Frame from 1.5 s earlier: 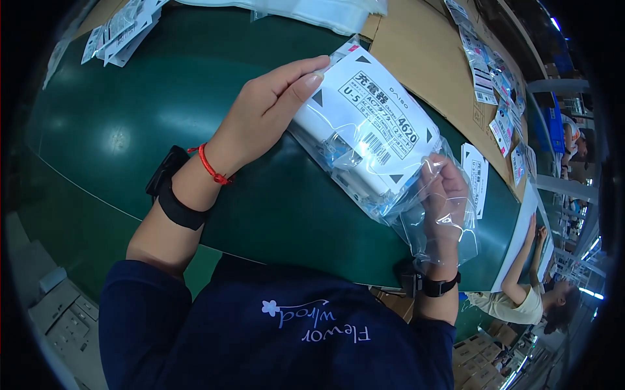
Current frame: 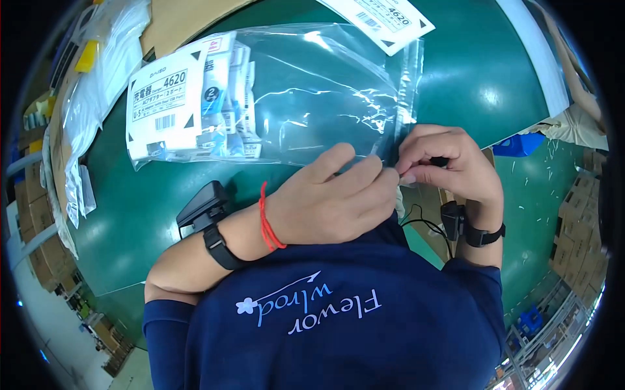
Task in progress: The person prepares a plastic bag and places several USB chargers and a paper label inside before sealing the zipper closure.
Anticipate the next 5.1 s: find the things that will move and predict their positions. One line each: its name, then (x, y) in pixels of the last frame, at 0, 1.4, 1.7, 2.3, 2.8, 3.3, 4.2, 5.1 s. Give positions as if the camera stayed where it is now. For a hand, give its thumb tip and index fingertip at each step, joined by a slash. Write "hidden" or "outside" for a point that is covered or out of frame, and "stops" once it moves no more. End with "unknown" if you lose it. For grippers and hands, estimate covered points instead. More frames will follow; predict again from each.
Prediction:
clear bag of chargers with label: (264, 97) (278, 93) (281, 94) (278, 96) (293, 91) (301, 86) (233, 116) (187, 192)
thin adhesive backing strip: (409, 102) (409, 102) (409, 102) (408, 113) (530, 95) hidden hidden hidden
left hand: (375, 199)/(378, 189) (382, 200)/(383, 192) (378, 197)/(373, 196) (378, 199)/(378, 195) (377, 198)/(375, 193) (379, 202)/(381, 190) (246, 182)/(244, 172) (195, 231)/(174, 224)
right hand: (407, 178)/(405, 171) (424, 151)/(430, 144) (443, 147)/(444, 140) (410, 188)/(406, 181) (568, 99)/(562, 90) (446, 167)/(448, 162) outside (279, 163)/(216, 170)

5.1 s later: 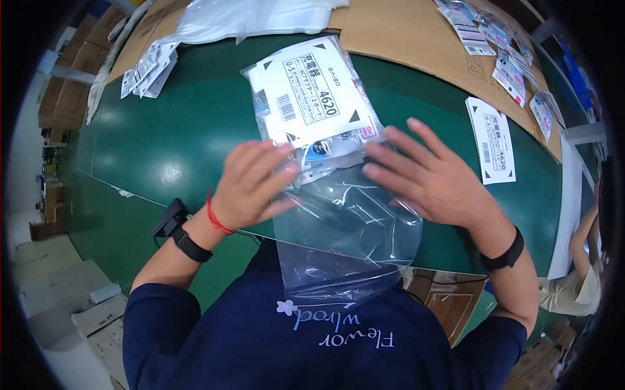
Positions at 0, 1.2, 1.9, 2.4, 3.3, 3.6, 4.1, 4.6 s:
clear bag of chargers with label: (327, 156) (302, 81) (307, 66) (300, 91) (271, 105) (273, 104) (276, 117) (300, 99)
left hand: (289, 189)/(293, 168) (242, 48)/(260, 51) (258, 34)/(267, 46) (257, 49)/(256, 57) (244, 68)/(251, 66) (246, 69)/(255, 67) (244, 70)/(256, 71) (257, 51)/(269, 59)
right hand: (406, 193)/(375, 163) (376, 24)/(364, 39) (377, 32)/(367, 49) (357, 48)/(362, 59) (291, 123)/(271, 105) (292, 120)/(268, 104) (279, 77)/(271, 65) (352, 41)/(345, 26)

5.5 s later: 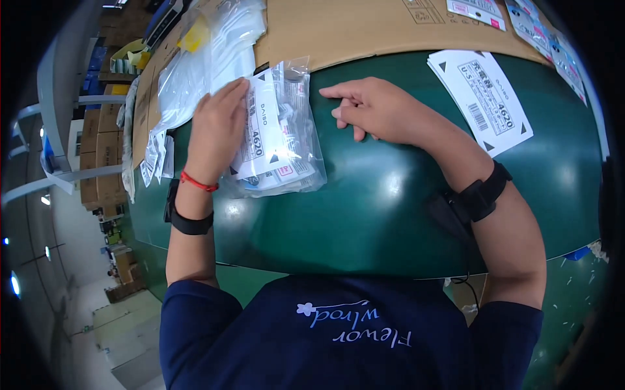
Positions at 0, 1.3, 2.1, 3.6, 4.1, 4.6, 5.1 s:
clear bag of chargers with label: (275, 132) (272, 142) outside outside stops
clear plastic bag: hidden hidden hidden (224, 92) (241, 128) (282, 173) (311, 158)
left hand: (233, 102)/(234, 82) (200, 140)/(226, 116) outside (179, 121)/(172, 115) (230, 169)/(228, 155) (323, 245)/(325, 225) (273, 199)/(251, 166)
right hand: (341, 111)/(323, 94) (320, 103)/(300, 98) (310, 116)/(297, 107) (307, 144)/(295, 132) (307, 131)/(296, 119) (302, 197)/(276, 173) (293, 272)/(256, 249)

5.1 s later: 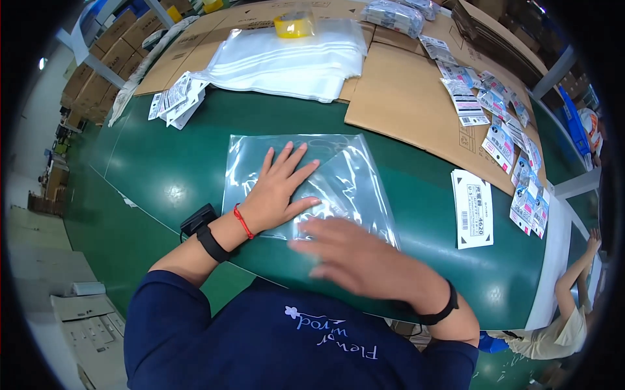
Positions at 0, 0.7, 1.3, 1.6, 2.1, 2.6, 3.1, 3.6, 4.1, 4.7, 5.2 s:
clear plastic bag: (311, 187) (325, 184) (336, 165) (328, 159) stops
bunch of packaged USB chargers: (466, 102) (466, 102) (466, 102) (466, 102) (466, 102) (466, 102) (466, 102) (466, 102) (466, 102) (466, 102) (453, 80)
left hand: (314, 200)/(314, 163) (301, 165)/(294, 131) (302, 121)/(290, 95) (308, 112)/(303, 87) (388, 188)/(398, 152) (379, 204)/(390, 171) (375, 209)/(386, 177) (375, 211)/(388, 177) unknown
right hand: (328, 264)/(310, 230) (378, 224)/(380, 185) (387, 206)/(395, 167) (412, 191)/(420, 148) (527, 150)/(544, 148) (490, 126)/(507, 123) unknown

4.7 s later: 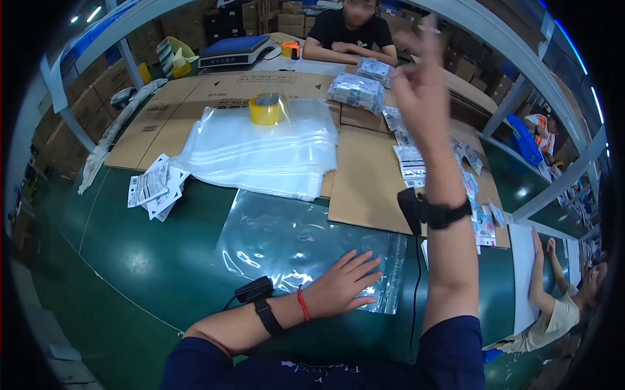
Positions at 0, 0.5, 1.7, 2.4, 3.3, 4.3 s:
bunch of packaged USB chargers: (410, 166) (416, 152) (373, 266) (386, 249) (361, 245) (350, 254)
packaged USB charger: hidden hidden (397, 184) (397, 171) (370, 243) hidden
left hand: (375, 299)/(380, 272) (380, 295)/(388, 268) (370, 287)/(370, 271) (372, 281)/(370, 263) (353, 249)/(368, 245) (346, 246)/(361, 239)
right hand: (397, 80)/(426, 31) (397, 170)/(407, 151) (389, 209)/(394, 188) (397, 194)/(396, 174) (373, 273)/(370, 243) (383, 272)/(373, 254)

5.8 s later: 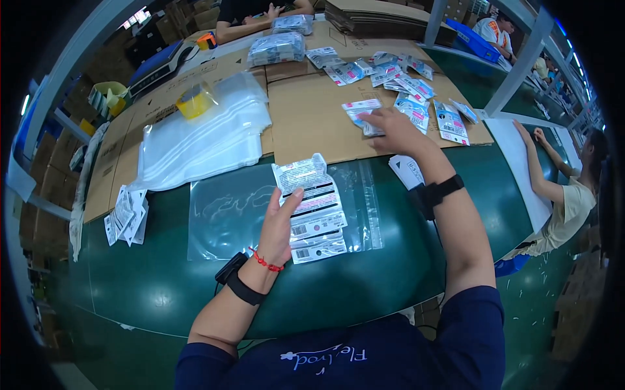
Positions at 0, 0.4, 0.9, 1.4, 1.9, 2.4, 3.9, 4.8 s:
clear plastic bag: (273, 210) (273, 210) (273, 210) (273, 210) (273, 210) (269, 222) (295, 238) (298, 238)
bunch of packaged USB chargers: (311, 207) (300, 209) (309, 188) (313, 196) (356, 173) (409, 214) (325, 247) (305, 242)
packaged USB charger: (364, 117) (339, 132) (313, 201) (318, 208) (360, 174) (412, 220) (328, 255) (305, 244)
left hand: (300, 190)/(302, 178) (287, 193)/(291, 179) (295, 181)/(313, 174) (302, 196)/(294, 174) (308, 208)/(295, 182) (339, 218)/(327, 207) (388, 274)/(386, 265) (390, 317)/(385, 312)
right hand: (377, 130)/(367, 110) (348, 173)/(340, 134) (331, 241)/(309, 209) (330, 197)/(318, 180) (372, 165)/(359, 162) (421, 203)/(411, 193) (359, 257)/(346, 239) (322, 233)/(320, 225)

